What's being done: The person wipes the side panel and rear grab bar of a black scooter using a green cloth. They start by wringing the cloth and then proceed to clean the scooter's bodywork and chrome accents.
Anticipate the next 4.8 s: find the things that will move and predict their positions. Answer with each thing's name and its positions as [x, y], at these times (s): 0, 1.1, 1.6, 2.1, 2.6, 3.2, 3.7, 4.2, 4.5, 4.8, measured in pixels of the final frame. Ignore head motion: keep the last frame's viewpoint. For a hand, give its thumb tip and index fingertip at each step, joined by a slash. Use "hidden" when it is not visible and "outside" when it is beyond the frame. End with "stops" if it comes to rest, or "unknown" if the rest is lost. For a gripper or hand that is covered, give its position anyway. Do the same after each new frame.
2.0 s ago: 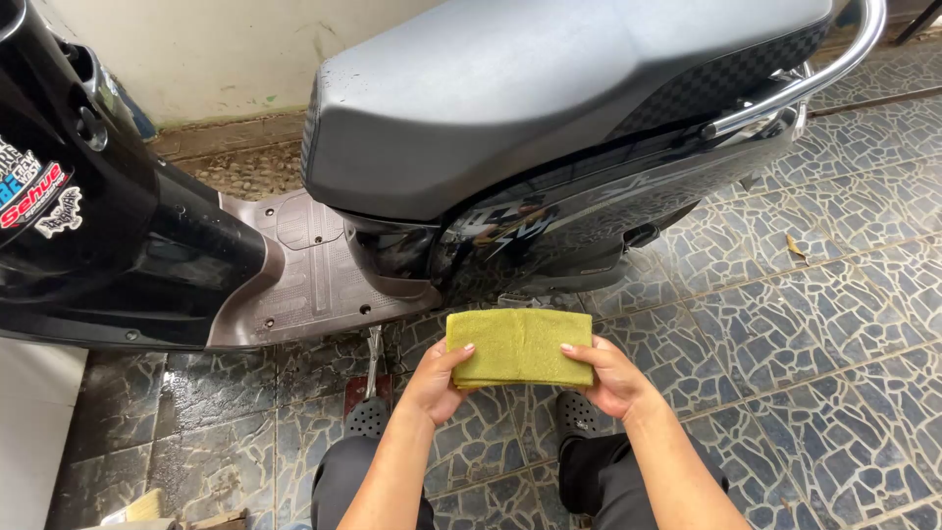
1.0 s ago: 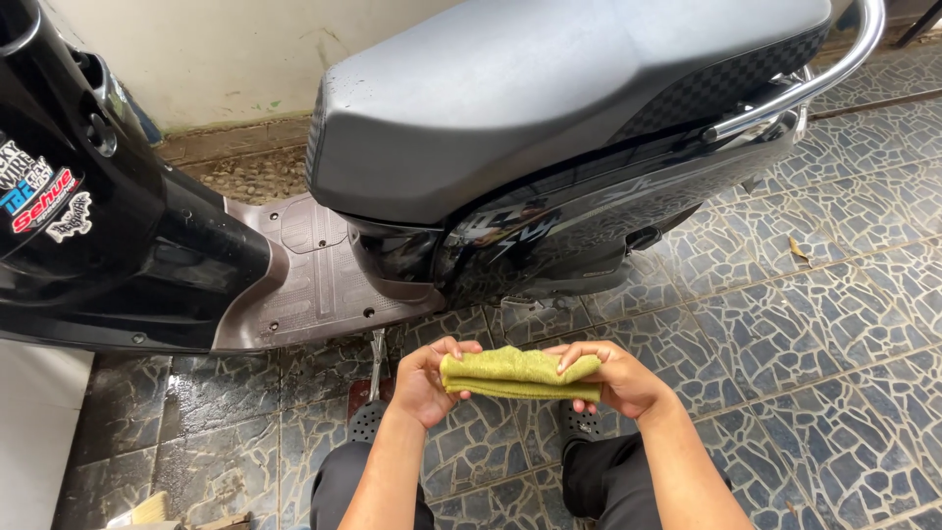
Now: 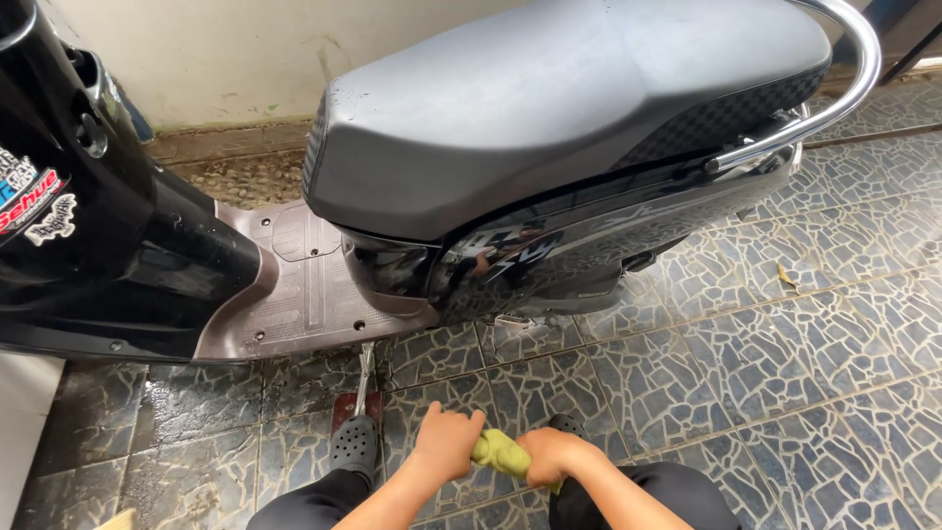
yellow-green cloth: [500, 452] [495, 425] [488, 417] [501, 429] [486, 422] [491, 432] [498, 430] [498, 433] [497, 435] [491, 430]
left hand: [463, 455]/[477, 420] [465, 394]/[476, 391] [451, 404]/[461, 401] [495, 462]/[488, 456] [452, 423]/[459, 418] [468, 402]/[474, 402] [471, 429]/[473, 422] [488, 460]/[486, 452] [492, 466]/[487, 454] [466, 445]/[469, 441]
right hand: [533, 483]/[523, 469] [514, 459]/[526, 440] [494, 449]/[500, 437] [533, 429]/[526, 423] [507, 443]/[505, 441] [498, 475]/[479, 453] [514, 456]/[511, 447] [529, 441]/[520, 429] [526, 436]/[517, 424] [515, 441]/[508, 422]

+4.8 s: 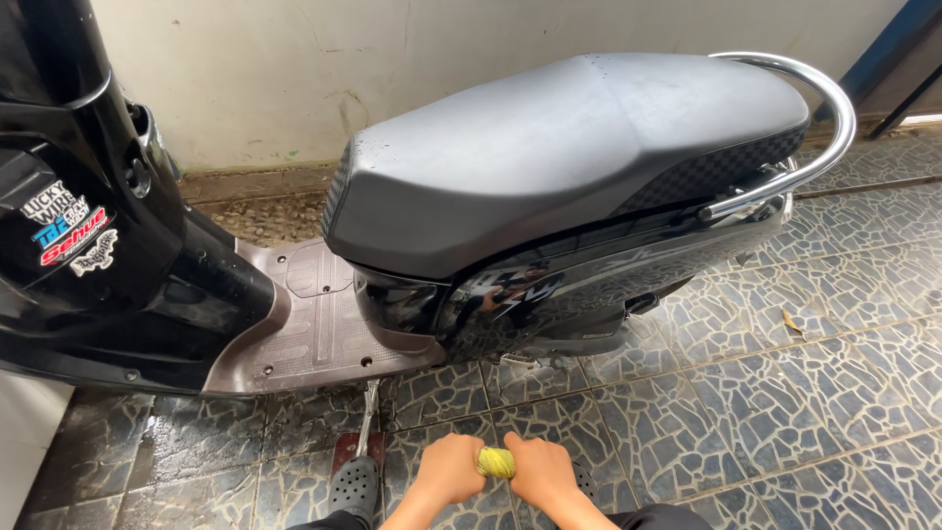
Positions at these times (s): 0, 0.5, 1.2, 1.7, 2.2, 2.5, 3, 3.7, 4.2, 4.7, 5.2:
yellow-green cloth: [496, 462] [497, 461] [490, 470] [487, 467] [490, 466] [488, 450] [496, 447] [493, 443] [485, 450] [487, 463] [492, 444]
left hand: [471, 477]/[474, 473] [467, 438]/[477, 437] [470, 432]/[479, 437] [476, 432]/[480, 434] [474, 428]/[478, 431] [464, 419]/[458, 424] [466, 453]/[468, 450] [459, 442]/[464, 441] [456, 413]/[464, 412] [483, 418]/[479, 426] [462, 429]/[467, 424]
right hand: [520, 474]/[514, 455] [511, 490]/[505, 481] [484, 501]/[493, 477] [480, 498]/[509, 494] [485, 497]/[489, 490] [481, 486]/[483, 482] [513, 471]/[518, 466] [500, 466]/[496, 460] [502, 462]/[477, 457] [489, 508]/[489, 502] [489, 486]/[497, 467]

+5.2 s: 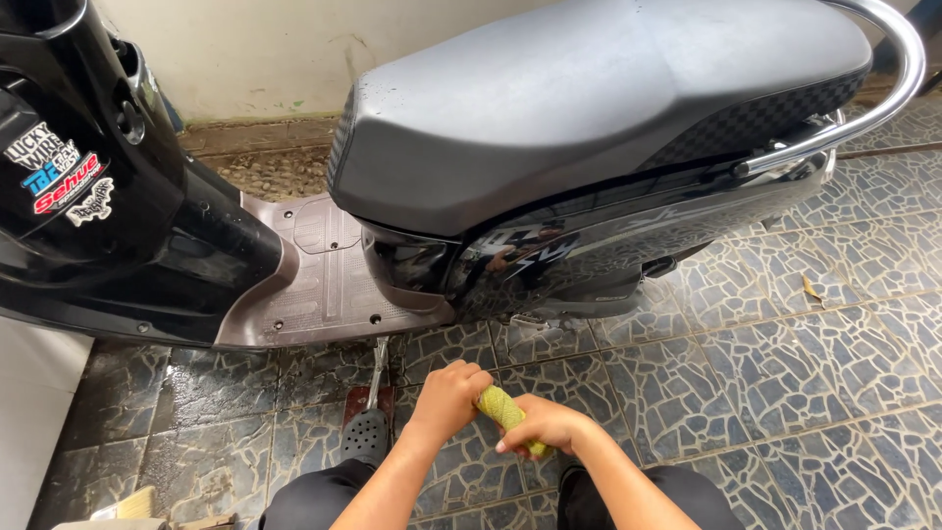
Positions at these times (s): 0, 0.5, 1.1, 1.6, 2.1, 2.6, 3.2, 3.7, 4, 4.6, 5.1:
yellow-green cloth: [503, 411] [503, 412] [498, 409] [488, 414] [491, 425] [488, 427] [491, 416] stops
left hand: [474, 395]/[479, 390] [477, 419]/[478, 421] [475, 415]/[473, 417] [468, 378]/[477, 377] [482, 385]/[488, 388] [485, 386]/[489, 389] [475, 385]/[481, 382] [466, 396]/[473, 392] [472, 409]/[471, 405] [477, 419]/[468, 420] [475, 422]/[469, 423]
right hand: [500, 451]/[508, 433] [522, 428]/[514, 422] [514, 428]/[512, 421] [486, 440]/[474, 427] [484, 458]/[493, 459] [472, 451]/[503, 457] [484, 447]/[461, 432] [496, 442]/[516, 427] [509, 438]/[518, 433] stops

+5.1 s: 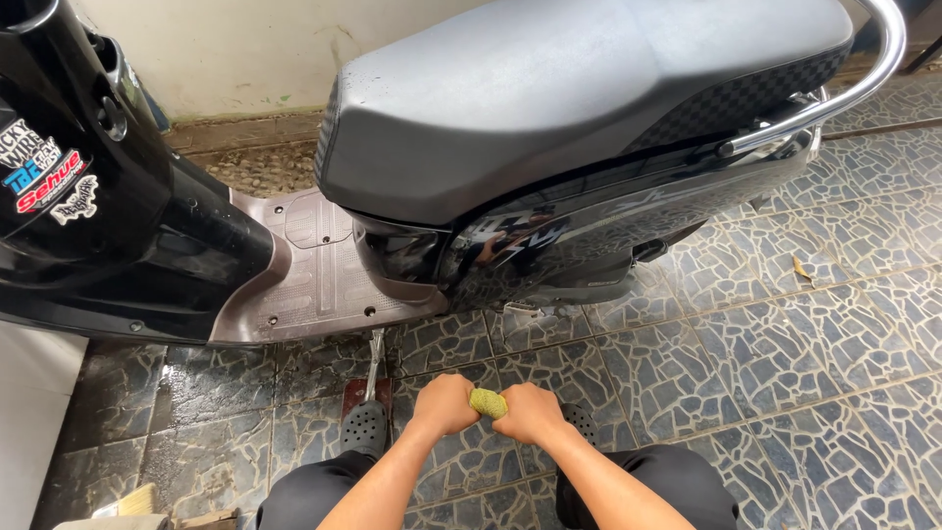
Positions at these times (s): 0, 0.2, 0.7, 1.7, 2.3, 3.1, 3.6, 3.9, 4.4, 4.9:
yellow-green cloth: [487, 402] [489, 402] [492, 370] [500, 372] [504, 367] [500, 370] [501, 356] [504, 359] [510, 354] [509, 350]
left hand: [469, 413]/[463, 415] [468, 411]/[462, 414] [483, 389]/[475, 363] [473, 367]/[474, 345] [486, 377]/[479, 346] [468, 365]/[468, 351] [460, 337]/[464, 335] [456, 331]/[462, 337] [466, 333]/[476, 341] [458, 327]/[463, 338]
right hand: [498, 424]/[510, 425] [500, 425]/[512, 426] [518, 384]/[516, 357] [511, 401]/[520, 370] [525, 380]/[522, 363] [535, 356]/[534, 344] [551, 332]/[542, 332] [564, 332]/[561, 329] [564, 322]/[555, 322] [567, 319]/[562, 320]

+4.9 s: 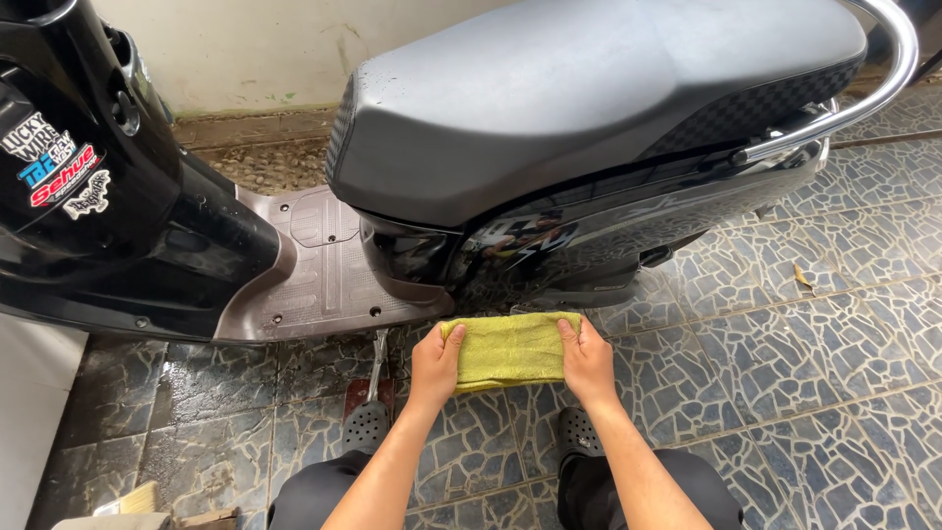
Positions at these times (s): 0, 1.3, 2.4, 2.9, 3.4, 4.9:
yellow-green cloth: [509, 350] [496, 330] [492, 325] [507, 328] [517, 330] [622, 240]
left hand: [459, 328]/[464, 338] [491, 344]/[484, 327] [467, 331]/[475, 324] [489, 337]/[481, 314] [496, 337]/[483, 297] [619, 279]/[646, 247]
right hand: [568, 319]/[562, 321] [507, 349]/[511, 334] [506, 339]/[510, 309] [523, 338]/[524, 296] [541, 342]/[533, 314] [621, 278]/[638, 243]

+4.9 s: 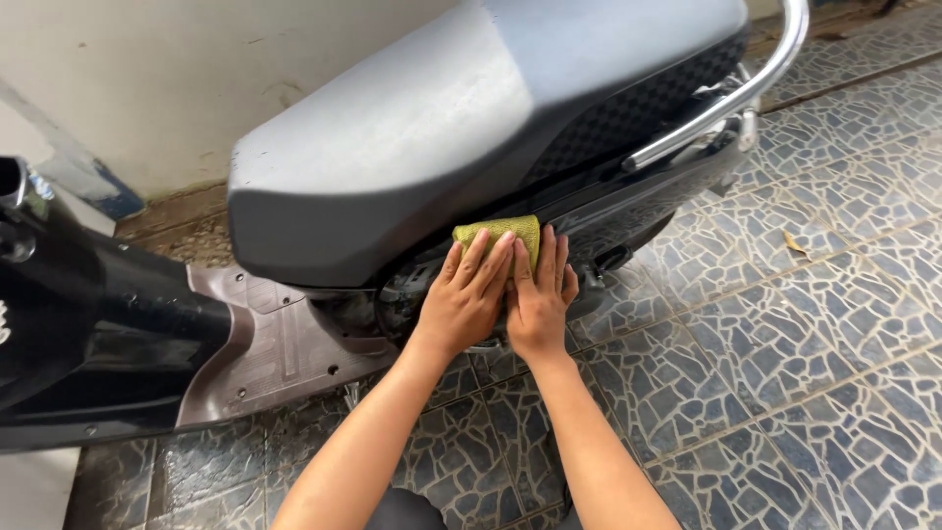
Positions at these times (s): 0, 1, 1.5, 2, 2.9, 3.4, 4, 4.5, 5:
yellow-green cloth: [497, 243] [577, 245] [591, 237] [597, 247] [595, 249] [592, 243] [595, 248] [602, 242] [600, 238]
left hand: [500, 284]/[516, 247] [558, 250]/[579, 245] [549, 246]/[587, 221] [564, 262]/[600, 204] [563, 234]/[598, 210] [564, 234]/[601, 209] [565, 234]/[602, 206] [561, 229]/[598, 203] [564, 226]/[602, 200]
right hand: [513, 279]/[517, 242] [525, 256]/[601, 230] [571, 257]/[621, 245] [575, 256]/[627, 247] [568, 250]/[622, 237] [557, 252]/[613, 230] [570, 258]/[625, 238] [580, 254]/[631, 235] [571, 250]/[640, 232]

